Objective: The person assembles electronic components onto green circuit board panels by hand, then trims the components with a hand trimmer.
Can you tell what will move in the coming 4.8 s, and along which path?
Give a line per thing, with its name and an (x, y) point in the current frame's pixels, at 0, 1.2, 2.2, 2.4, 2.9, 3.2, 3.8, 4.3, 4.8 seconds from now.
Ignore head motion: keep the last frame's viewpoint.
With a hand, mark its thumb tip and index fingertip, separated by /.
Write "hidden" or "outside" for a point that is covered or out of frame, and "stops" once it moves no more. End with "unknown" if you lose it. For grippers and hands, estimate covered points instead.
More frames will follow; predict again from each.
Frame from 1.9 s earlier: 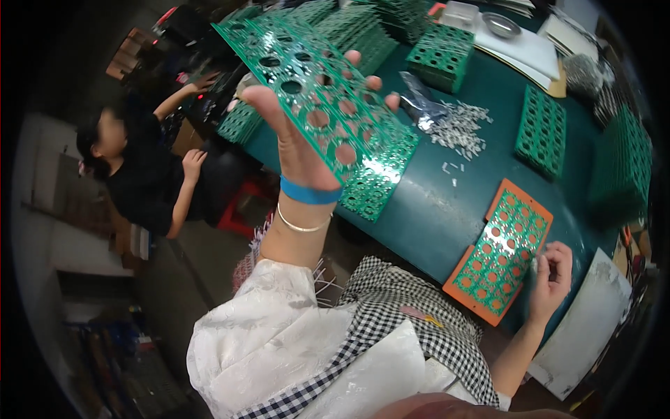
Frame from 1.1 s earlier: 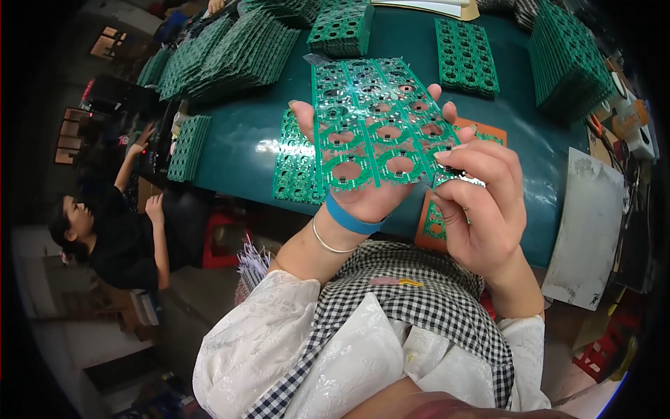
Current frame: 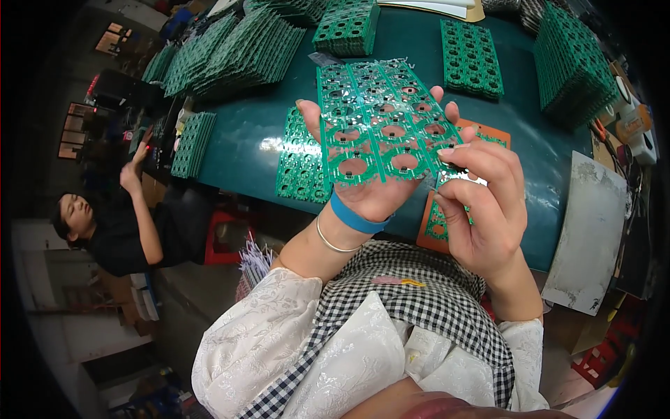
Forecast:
green circuit board panel: (383, 113) (381, 112) (364, 113) (362, 113) (362, 114) (362, 114) (363, 114) (377, 115) (418, 81)
left hand: (299, 97)/(435, 83) (303, 98)/(428, 81) (265, 122)/(411, 64) (262, 125)/(406, 63) (262, 127)/(402, 65) unknown
right hand: (442, 193)/(457, 187) (442, 178)/(455, 175) (440, 199)/(455, 196) (441, 196)/(453, 196) unknown

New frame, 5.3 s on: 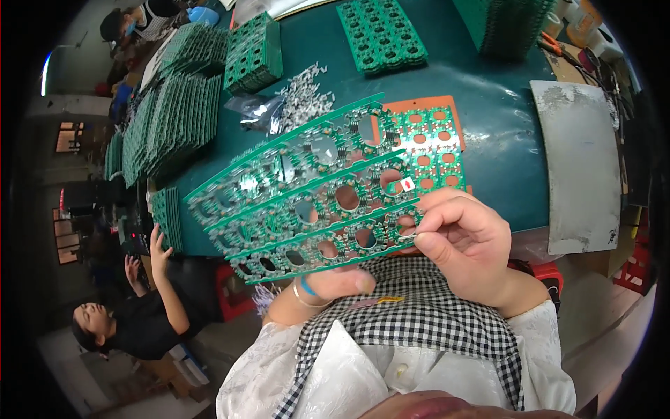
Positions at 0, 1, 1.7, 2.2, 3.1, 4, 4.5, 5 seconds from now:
green circuit board panel: (298, 204) (310, 192) (308, 195) (303, 199) (308, 118) (365, 125) (351, 118) (256, 83)
left hand: (379, 284)/(360, 165) (360, 233)/(352, 172) (360, 232)/(351, 178) (366, 234)/(352, 179) (322, 190)/(304, 154) (347, 168)/(336, 151) (354, 159)/(334, 141) (257, 138)/(237, 121)

